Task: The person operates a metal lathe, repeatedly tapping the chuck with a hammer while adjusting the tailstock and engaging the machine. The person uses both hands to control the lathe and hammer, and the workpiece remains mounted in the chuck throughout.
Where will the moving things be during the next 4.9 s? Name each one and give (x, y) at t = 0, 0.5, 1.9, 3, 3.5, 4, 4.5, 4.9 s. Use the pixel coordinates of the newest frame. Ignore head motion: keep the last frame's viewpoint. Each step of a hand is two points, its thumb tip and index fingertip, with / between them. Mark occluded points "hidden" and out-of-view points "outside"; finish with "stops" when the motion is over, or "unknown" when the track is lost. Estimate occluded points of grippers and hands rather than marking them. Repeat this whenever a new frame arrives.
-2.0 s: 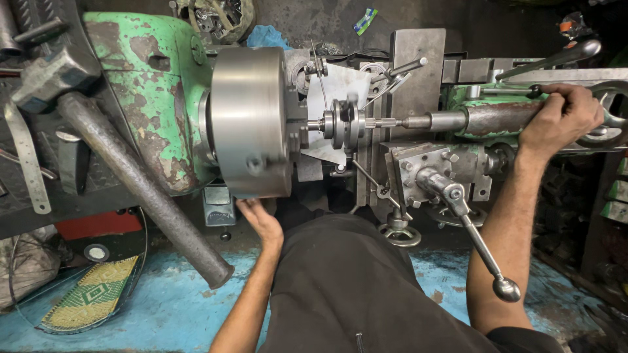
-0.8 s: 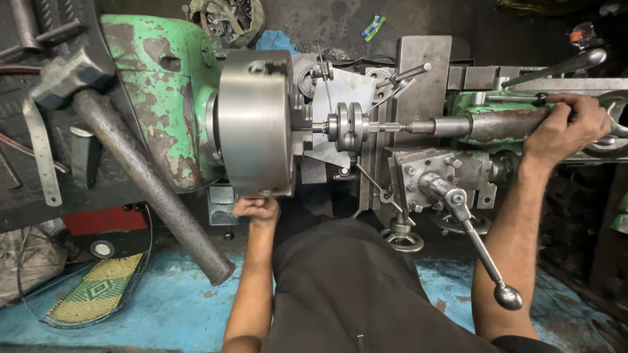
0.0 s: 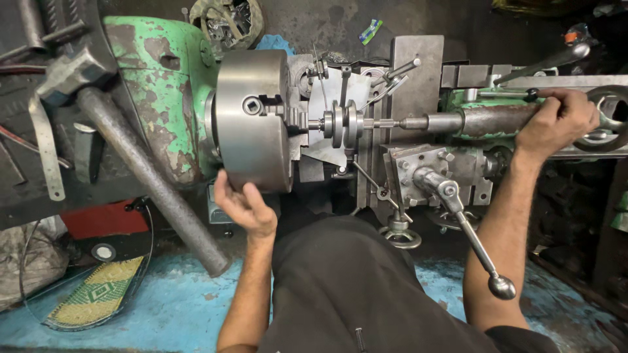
sledge hammer with metal handle: (133, 157) (133, 157) (375, 174) (364, 186) (302, 141) (130, 117) (105, 126) (107, 150)
round steel lathe chuck: (255, 122) (255, 129) (242, 166) (256, 132) (257, 123) stops
left hand: (246, 183)/(218, 169) (240, 164)/(247, 167) (308, 263)/(303, 238) (271, 142)/(224, 124) (297, 224)/(278, 204) (158, 212)/(106, 186) (130, 210)/(79, 213) (241, 201)/(217, 195)
right hand: (554, 103)/(542, 98) (555, 181)/(543, 149) (355, 216)/(371, 159) (348, 179)/(367, 149) (396, 290)/(428, 239) (623, 125)/outside outside (623, 99)/outside

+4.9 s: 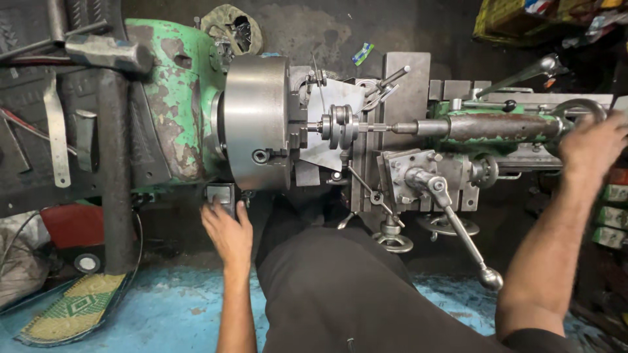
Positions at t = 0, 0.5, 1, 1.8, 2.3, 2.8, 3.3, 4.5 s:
left hand: (238, 202)/(216, 195) (213, 203)/(198, 198) (224, 205)/(200, 197) (240, 204)/(206, 192) (238, 201)/(213, 191) (246, 78)/(251, 59) (242, 53)/(249, 48) (233, 51)/(233, 41)
right hand: (589, 112)/(607, 106) (530, 108)/(524, 98) stops

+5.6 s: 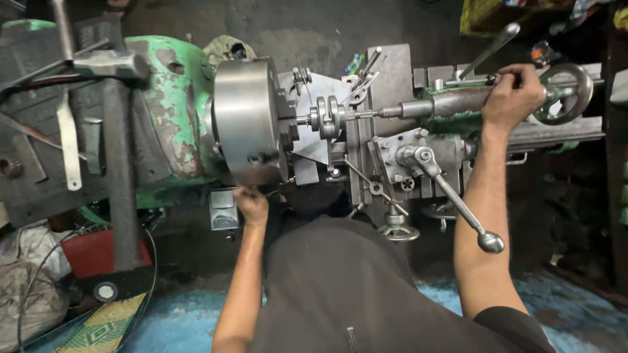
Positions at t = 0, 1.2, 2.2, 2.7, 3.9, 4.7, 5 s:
sledge hammer with metal handle: (120, 149) (128, 144) (293, 172) (400, 162) (352, 179) (146, 155) (146, 155)
steel wedge chisel: (94, 145) (94, 145) (88, 127) (330, 116) (311, 131) (102, 148) (102, 157)
left hand: (251, 182)/(242, 185) (136, 215)/(146, 210) (109, 126)/(71, 108) (319, 117)/(326, 83) (311, 140)/(311, 121) (91, 174)/(79, 166) (171, 214)/(163, 214)
right hand: (512, 81)/(504, 71) (137, 193)/(145, 193) (300, 217)/(303, 182) (382, 167)/(390, 143) (337, 173)/(338, 162) (189, 185)/(171, 142) (559, 127)/(568, 106)

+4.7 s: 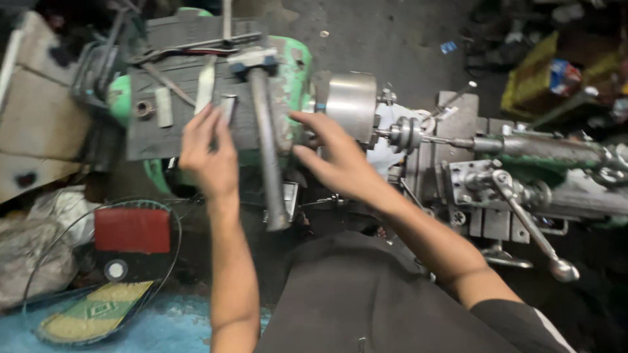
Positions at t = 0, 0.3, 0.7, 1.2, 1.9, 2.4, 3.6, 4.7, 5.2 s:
round steel lathe chuck: (350, 113) (350, 113) (350, 113) (350, 113) (350, 113) (350, 113) (347, 113) (376, 95) (364, 106)
tailstock handwheel: outside outside (622, 160) (622, 170) (623, 171) (624, 162) stops
left hand: (218, 127)/(215, 117) (250, 186)/(245, 183) (300, 201)/(282, 188) (283, 205)/(262, 188) (295, 207)/(270, 191) (298, 200)/(278, 186) (305, 178)/(298, 169) (333, 129)/(324, 109) (340, 103)/(323, 84)
right hand: (304, 151)/(302, 112) outside outside (616, 127)/outside (615, 125)/outside outside outside outside outside

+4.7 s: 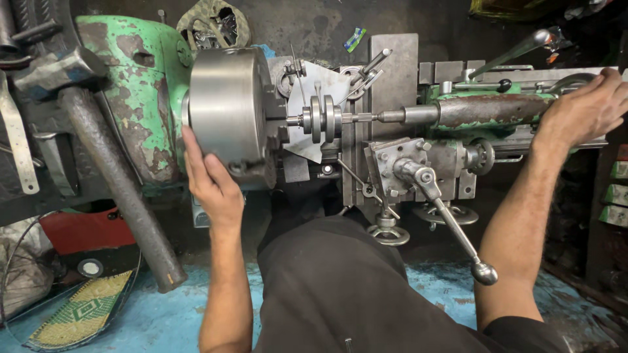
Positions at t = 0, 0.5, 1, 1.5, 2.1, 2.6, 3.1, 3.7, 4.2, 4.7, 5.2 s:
tailstock handwheel: (574, 100) (576, 99) (576, 99) (575, 100) (575, 99) (575, 99) (574, 99) (574, 100) (575, 100) (574, 99) (575, 115)
left hand: (208, 152)/(185, 130) (210, 112)/(180, 88) (205, 49)/(162, 30) (202, 150)/(195, 150) (251, 190)/(245, 181) (230, 190)/(222, 174) (248, 180)/(249, 166) (224, 173)/(216, 171) (210, 149)/(177, 136) (210, 112)/(189, 110) (221, 153)/(193, 134)
right hand: (602, 80)/(610, 67) (597, 83)/(607, 69) (599, 79)/(605, 66) (600, 77)/(603, 68) (597, 82)/(603, 68) (598, 80)/(602, 67) (598, 82)/(605, 67) (594, 85)/(606, 68) (595, 86)/(606, 69) (592, 84)/(606, 67) (430, 279)/(417, 276)

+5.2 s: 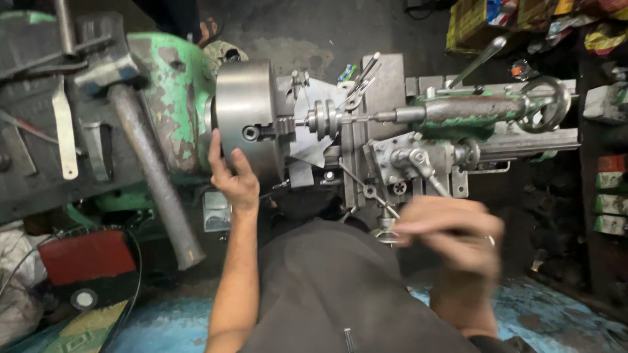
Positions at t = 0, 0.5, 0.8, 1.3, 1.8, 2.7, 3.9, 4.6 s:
sledge hammer with metal handle: (145, 152) (154, 148) (207, 151) (395, 157) (369, 167) (171, 123) (114, 167) (114, 167)
left hand: (237, 148)/(213, 132) (242, 153)/(221, 134) (247, 162)/(219, 142) (238, 155)/(216, 137) (238, 155)/(217, 137) (202, 208)/(167, 191) (227, 209)/(206, 205) (227, 214)/(195, 203)
right hand: (431, 230)/(420, 225) (168, 209)/(170, 201) (247, 235)/(247, 200) (377, 177)/(397, 136) (356, 164)/(378, 132) (578, 153)/(561, 130) (550, 87)/(557, 81) (522, 93)/(520, 86)

